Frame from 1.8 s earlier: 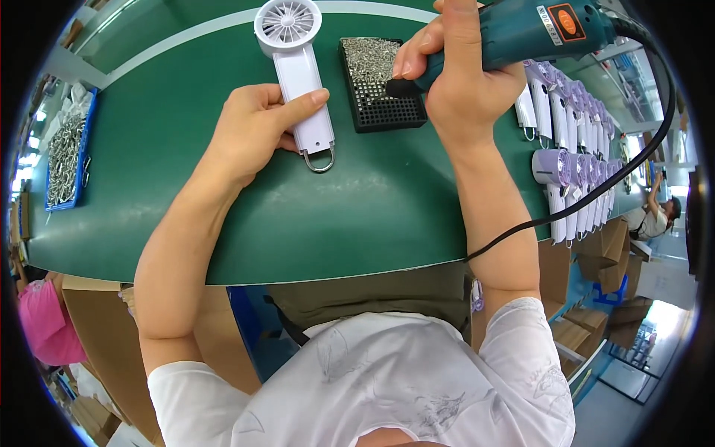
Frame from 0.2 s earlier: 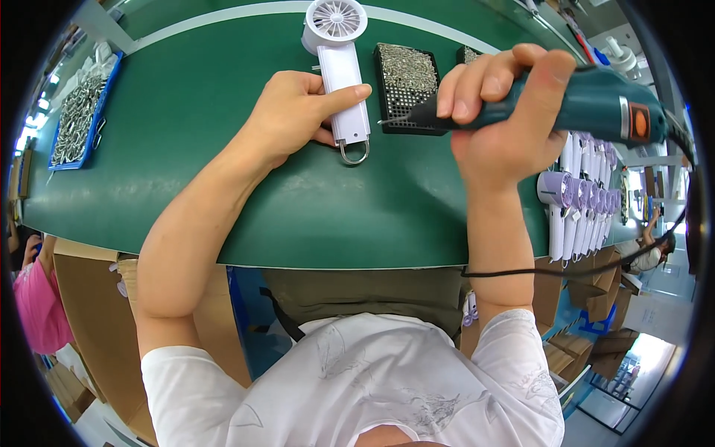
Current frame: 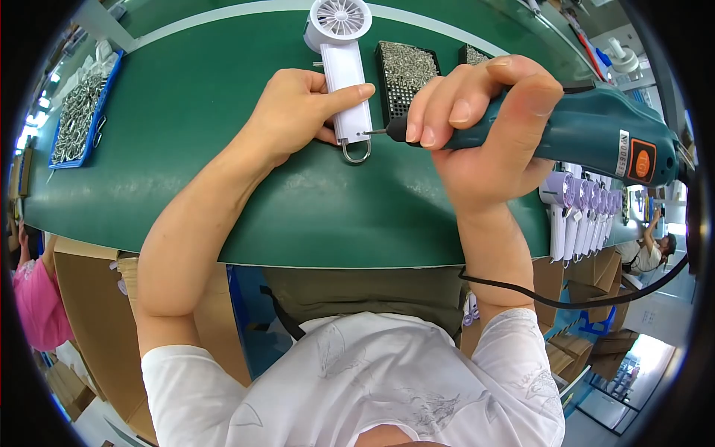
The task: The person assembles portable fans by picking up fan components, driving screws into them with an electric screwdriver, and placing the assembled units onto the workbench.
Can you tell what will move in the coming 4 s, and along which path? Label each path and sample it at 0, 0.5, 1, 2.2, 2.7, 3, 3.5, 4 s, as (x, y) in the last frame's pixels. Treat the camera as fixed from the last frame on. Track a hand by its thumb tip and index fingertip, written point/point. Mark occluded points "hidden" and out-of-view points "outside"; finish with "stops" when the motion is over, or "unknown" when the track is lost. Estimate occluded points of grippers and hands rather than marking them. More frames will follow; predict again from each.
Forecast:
teal electric screwdriver: (553, 127) (532, 115) (509, 142) (397, 93) (395, 101) (392, 99) (476, 80) (562, 65)
white and purple handheld fan: (345, 74) (347, 75) (348, 75) (311, 187) (345, 213) (342, 209) (365, 215) (384, 216)
left hand: (372, 88)/(356, 104) (372, 89)/(357, 104) (376, 90)/(360, 106) (305, 216)/(269, 203) (313, 190)/(317, 131) (328, 182)/(350, 126) (359, 200)/(369, 140) (371, 201)/(387, 138)
right hand: (557, 100)/(477, 50) (479, 68)/(456, 64) (437, 113)/(419, 104) (361, 129)/(378, 128) (367, 138)/(399, 154) (363, 137)/(391, 140) (434, 84)/(445, 91) (545, 14)/(518, 24)

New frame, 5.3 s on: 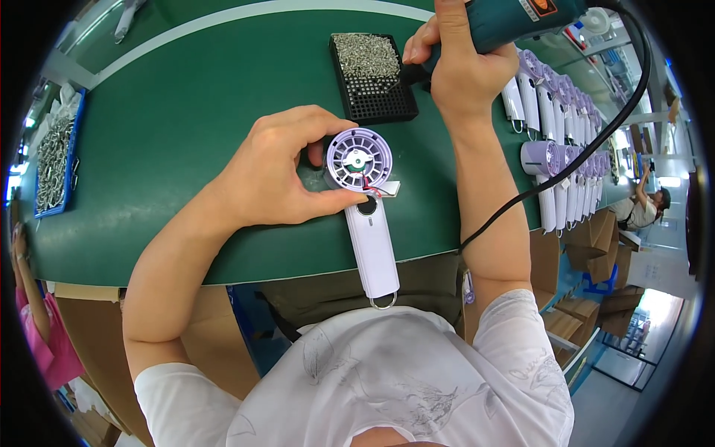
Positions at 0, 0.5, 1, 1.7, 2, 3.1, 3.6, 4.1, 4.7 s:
teal electric screwdriver: (489, 25) (539, 77) (524, 90) (417, 53) (377, 64) (535, 46) (535, 43) (526, 33) (568, 88)
white and purple handheld fan: (368, 210) (367, 210) (365, 211) (369, 223) (366, 237) (365, 212) (365, 209) (365, 210) (373, 209)
left hand: (352, 195)/(358, 132) (354, 196)/(355, 132) (355, 195)/(358, 136) (344, 181)/(355, 99) (338, 188)/(339, 96) (347, 198)/(352, 131) (349, 199)/(353, 131) (349, 198)/(353, 131) (362, 196)/(359, 132)
right hand: outside/(440, 5) (572, 30)/(520, 9) (589, 80)/(473, 10) (277, 153)/(307, 124) (267, 187)/(281, 103) (519, 8)/(504, 22) (516, 6)/(502, 26) outside/(495, 14) (614, 69)/(560, 29)

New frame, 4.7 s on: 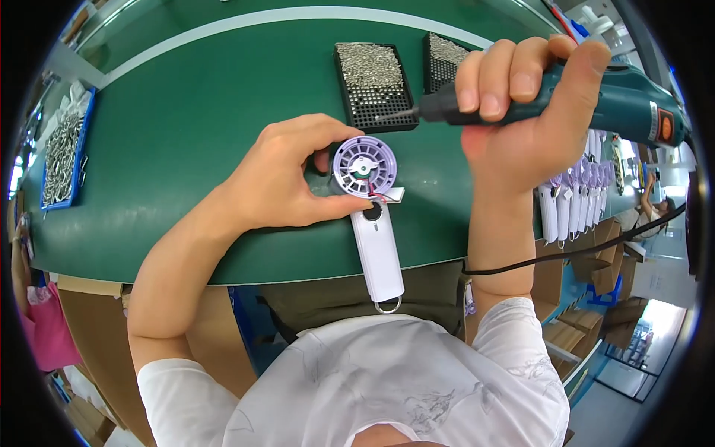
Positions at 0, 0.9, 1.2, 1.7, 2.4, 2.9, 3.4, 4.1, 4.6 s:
teal electric screwdriver: (564, 97) (517, 86) (486, 73) (454, 32) (472, 32) (466, 29) (460, 25) (428, 22) (549, 70)
right hand: (612, 76)/(556, 37) (531, 35)/(470, 33) (379, 44)/(380, 58) (338, 58)/(352, 64) outside/(417, 10) outside/(406, 12) outside/(394, 5) (356, 2)/(364, 23) (586, 45)/(564, 35)

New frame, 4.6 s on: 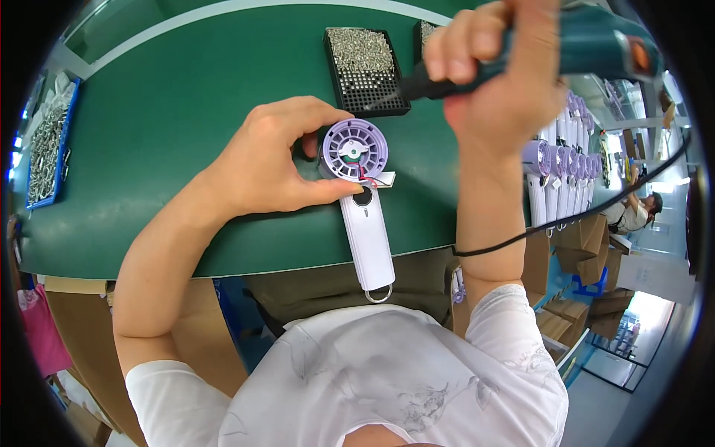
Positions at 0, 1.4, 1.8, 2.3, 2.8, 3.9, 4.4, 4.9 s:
teal electric screwdriver: (542, 54) (512, 117) (498, 89) (624, 207) (382, 254) (464, 255) (448, 269) (461, 270)
white and purple handheld fan: (363, 203) (379, 203) (383, 180) (397, 189) (369, 183) (507, 157) stops
left hand: (350, 188)/(351, 126) (363, 192)/(362, 139) (363, 177)/(359, 122) (380, 185)/(376, 137) (344, 173)/(331, 122) (284, 66)/(276, 65) outside outside
right hand: (579, 32)/(557, 19) (433, 140)/(444, 124) (435, 108)/(438, 103) (566, 220)/(551, 154) (395, 267)/(415, 228) (461, 260)/(489, 225) (446, 279)/(462, 229) (461, 273)/(467, 235)

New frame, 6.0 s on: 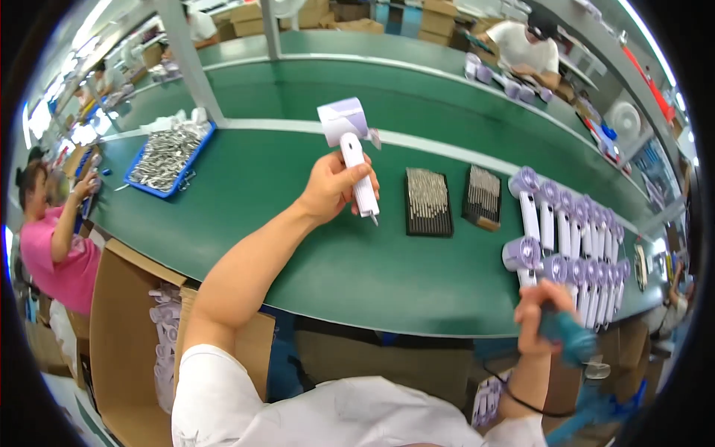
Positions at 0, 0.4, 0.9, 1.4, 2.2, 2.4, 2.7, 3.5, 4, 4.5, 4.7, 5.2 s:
teal electric screwdriver: (559, 326) (466, 180) (419, 210) (454, 210) (454, 215) (450, 219) (450, 215) (451, 208) stops
white and purple handheld fan: (353, 153) (351, 167) (351, 180) (375, 179) (384, 173) (387, 182) (389, 179) (395, 170) (396, 167) (392, 173) (390, 170) (385, 173)
left hand: (365, 166)/(369, 162) (364, 181)/(370, 174) (374, 186)/(368, 180) (393, 219)/(404, 209) (400, 199)/(408, 197) (400, 208)/(407, 204) (404, 212)/(409, 206) (405, 200)/(411, 203) (408, 196)/(412, 201) (403, 198)/(409, 208) (401, 198)/(408, 209) (397, 188)/(402, 206)
right hand: (524, 309)/(542, 284) (428, 184)/(415, 188) (370, 237)/(387, 218) (399, 230)/(418, 205) (411, 235)/(424, 210) (407, 241)/(425, 212) (406, 238)/(425, 206) (406, 230)/(427, 198) (407, 228)/(426, 195) (402, 233)/(422, 200) (401, 234)/(418, 204) (413, 215)/(421, 208)

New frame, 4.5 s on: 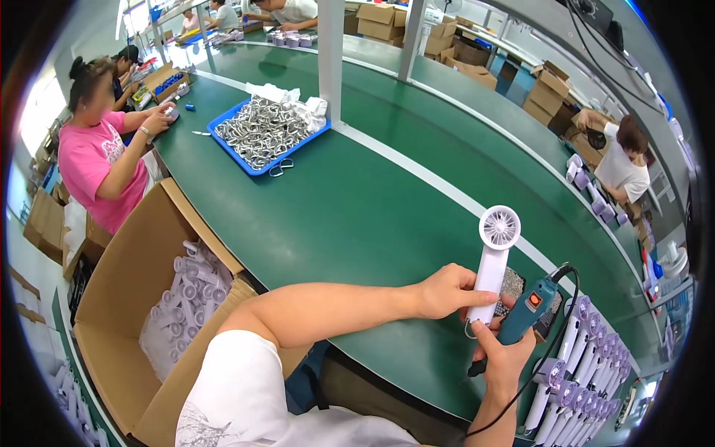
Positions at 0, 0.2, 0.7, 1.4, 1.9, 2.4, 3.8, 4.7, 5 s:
teal electric screwdriver: (522, 318) (521, 317) (521, 316) (597, 332) (594, 332) (572, 317) (561, 294) (563, 341) (553, 336)
white and purple handheld fan: (492, 265) (490, 261) (483, 260) (489, 277) (473, 270) (471, 275) (479, 279) stops
left hand: (494, 296)/(490, 303) (492, 295)/(488, 303) (490, 283)/(483, 296) (490, 294)/(479, 307) (474, 293)/(461, 308) (475, 298)/(461, 309) (485, 305)/(467, 316) (485, 300)/(465, 312) (486, 298)/(467, 310)
right hand: (477, 325)/(503, 300) (475, 324)/(497, 301) (493, 313)/(497, 305) (592, 307)/(583, 303) (607, 314)/(594, 299) (577, 299)/(561, 283) (545, 274)/(543, 273) (603, 334)/(581, 310) (592, 332)/(568, 304)

